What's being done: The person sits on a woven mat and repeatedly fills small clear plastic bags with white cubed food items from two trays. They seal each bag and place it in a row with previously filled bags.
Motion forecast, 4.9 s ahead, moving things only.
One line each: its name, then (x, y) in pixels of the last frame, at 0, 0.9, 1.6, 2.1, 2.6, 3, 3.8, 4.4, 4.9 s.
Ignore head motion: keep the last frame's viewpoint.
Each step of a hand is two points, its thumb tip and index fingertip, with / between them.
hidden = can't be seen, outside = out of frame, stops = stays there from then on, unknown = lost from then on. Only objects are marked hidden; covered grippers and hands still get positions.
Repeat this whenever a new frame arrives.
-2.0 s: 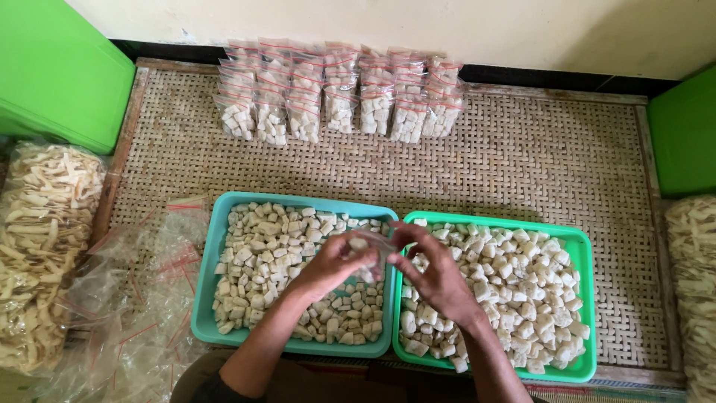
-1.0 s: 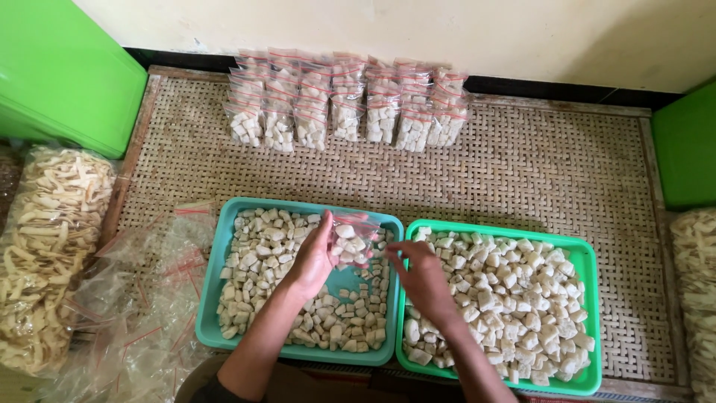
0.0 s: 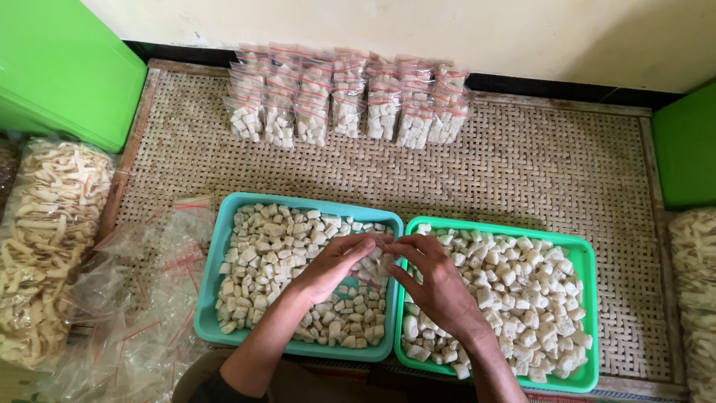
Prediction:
small clear zip bag filled with white cubes: (374, 263) (376, 259) (345, 243) (368, 255) (374, 255) (374, 267) (387, 229) (391, 225) (376, 191)
left hand: (373, 247)/(392, 242) (392, 258)/(399, 236) (361, 222)/(366, 219) (376, 236)/(380, 234) (390, 262)/(389, 235) (384, 265)/(388, 248) (373, 289)/(365, 269) (372, 303)/(367, 292) (373, 303)/(370, 293)
right hand: (389, 271)/(387, 247) (403, 247)/(410, 228) (391, 251)/(391, 241) (397, 241)/(395, 238) (400, 239)/(400, 235) (389, 253)/(392, 246) (400, 212)/(399, 210) (388, 203)/(389, 201) (376, 176)/(375, 174)

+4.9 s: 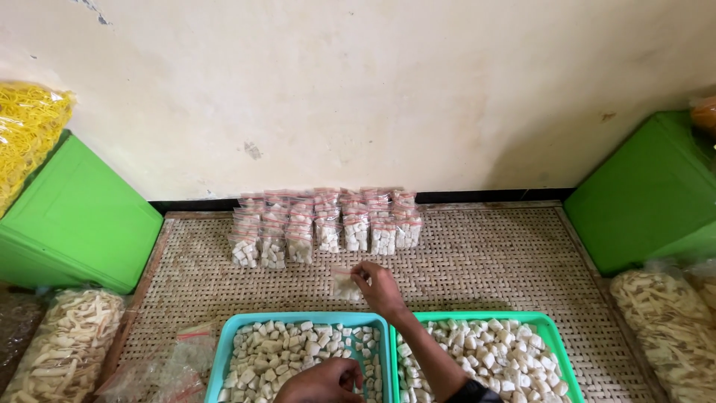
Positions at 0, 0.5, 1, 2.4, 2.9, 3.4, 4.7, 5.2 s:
small clear zip bag filled with white cubes: (346, 284) (332, 254) (330, 244) (334, 237) stops
left hand: (364, 399)/(360, 389) (360, 400)/(362, 391) (363, 401)/(366, 394) (321, 388)/(321, 394) (222, 384)/(225, 381) (197, 390)/(188, 377) (197, 361)/(192, 358) (199, 364)/(199, 363)
right hand: (353, 278)/(352, 276) (336, 247)/(335, 246) (336, 241)/(334, 238) unknown

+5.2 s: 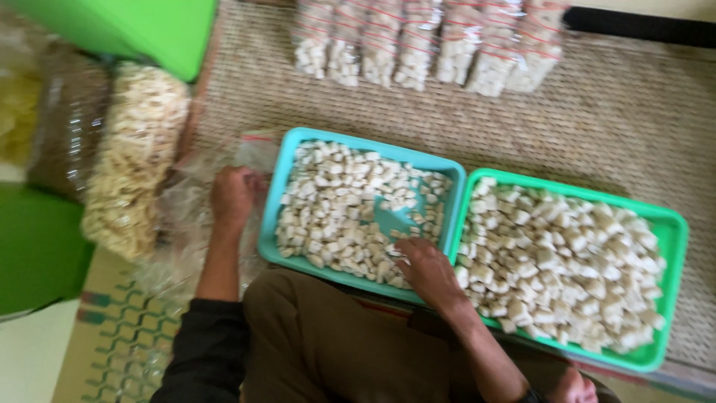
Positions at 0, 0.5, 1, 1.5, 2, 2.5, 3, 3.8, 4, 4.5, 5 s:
small clear zip bag with red seal: hidden hidden hidden hidden (236, 179) (232, 176) (219, 182) (203, 184) (194, 187) (310, 149) (431, 192)
left hand: (253, 180)/(253, 178) (240, 174)/(244, 170) (258, 194)/(248, 197) (248, 190)/(243, 198) (227, 188)/(218, 194) (211, 189)/(214, 176) (191, 188)/(195, 188) (203, 199)/(205, 189) (186, 192)/(188, 204) (300, 167)/(301, 144) (415, 207)/(430, 181)
right hand: (398, 263)/(394, 248) (399, 263)/(395, 248) (399, 261)/(395, 248) (397, 262)/(394, 247) (396, 260)/(395, 248) (396, 261)/(395, 247) (398, 260)/(397, 244) (344, 252)/(347, 237) (333, 252)/(333, 239) (367, 255)/(365, 246) (403, 225)/(417, 212)

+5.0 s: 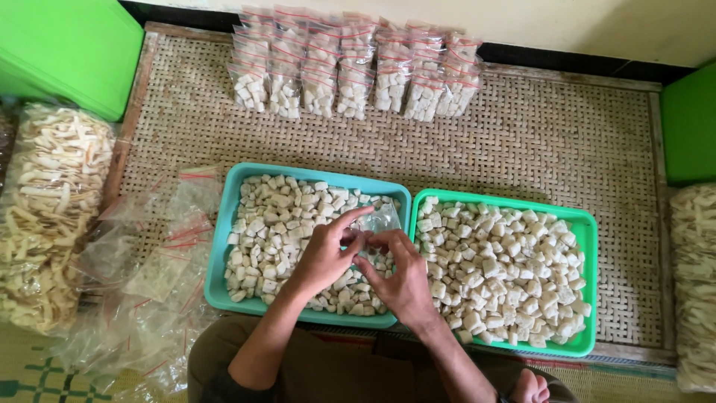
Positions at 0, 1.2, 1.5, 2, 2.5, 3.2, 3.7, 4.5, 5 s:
small clear zip bag with red seal: (377, 222) (342, 216) (337, 215) (344, 219) (365, 241) (364, 243) (391, 228) (394, 238) (394, 234)
white food cube: hidden hidden hidden hidden (370, 247) (369, 237) (368, 230) (376, 242) (370, 236)
left hand: (364, 238)/(375, 213) (332, 209)/(340, 206) (321, 208)/(329, 196) (324, 211)/(327, 201) (363, 242)/(363, 238) (367, 250)/(371, 230) (357, 218)/(367, 210) (376, 218)/(384, 218) (375, 220)/(384, 220)
right hand: (353, 257)/(366, 243) (362, 283)/(361, 267) (358, 286)/(349, 274) (356, 287)/(343, 276) (374, 256)/(378, 249) (363, 274)/(361, 261) (385, 257)/(373, 243) (375, 260)/(384, 250) (381, 251)/(374, 249)

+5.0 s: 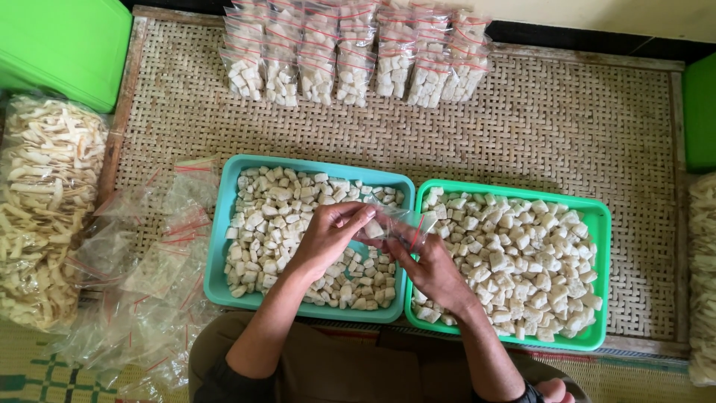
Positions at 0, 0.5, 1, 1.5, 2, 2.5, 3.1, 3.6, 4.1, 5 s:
small clear zip bag with red seal: (397, 226) (396, 226) (384, 219) (347, 185) (341, 179) (362, 195) (377, 209) (390, 217) (376, 218) (386, 232)
white food cube: (373, 228) (373, 229) (361, 218) (331, 194) (327, 191) (342, 198) (357, 211) hidden hidden (366, 235)
left hand: (377, 212)/(386, 211) (374, 213)/(382, 213) (359, 201)/(371, 205) (317, 175)/(327, 179) (314, 173)/(323, 175) (329, 180)/(340, 183) (348, 192)/(359, 196) (377, 217)/(376, 207) (384, 230)/(378, 200) (373, 209)/(387, 210)
right hand: (383, 243)/(376, 241) (384, 247)/(379, 237) (385, 257)/(382, 231) (363, 262)/(353, 254) (347, 268)/(328, 262) (357, 261)/(348, 258) (413, 222)/(421, 216) (406, 225)/(414, 219) (390, 231)/(393, 232) (395, 246)/(393, 262)

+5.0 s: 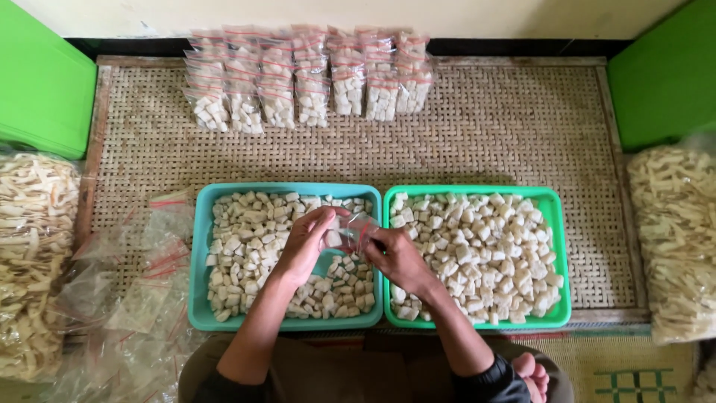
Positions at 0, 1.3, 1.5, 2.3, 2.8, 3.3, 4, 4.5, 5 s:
small clear zip bag with red seal: (351, 232) (329, 215) (298, 201) (297, 201) (316, 210) (345, 225) (353, 229) (353, 235) (350, 236)
white food cube: (332, 237) (310, 227) (277, 205) (277, 204) (292, 210) (324, 221) (330, 226) stops
white food cube: hidden hidden (289, 216) (288, 214) (303, 221) (332, 234) hidden hidden hidden
white food cube: hidden hidden hidden hidden (339, 240) (372, 223) (366, 226) (350, 243) (350, 247)
left hand: (337, 212)/(351, 212) (308, 206)/(314, 200) (263, 189)/(288, 185) (236, 194)/(283, 192) (276, 194)/(306, 190) (318, 204)/(342, 206) (348, 222)/(356, 220) stops
right hand: (360, 243)/(360, 259) (373, 225)/(361, 215) (359, 235)/(352, 223) (322, 279)/(298, 271) (334, 249)/(339, 234) (371, 232)/(380, 217) (372, 228)/(382, 227) (352, 262)/(356, 237) (353, 261)/(367, 248)

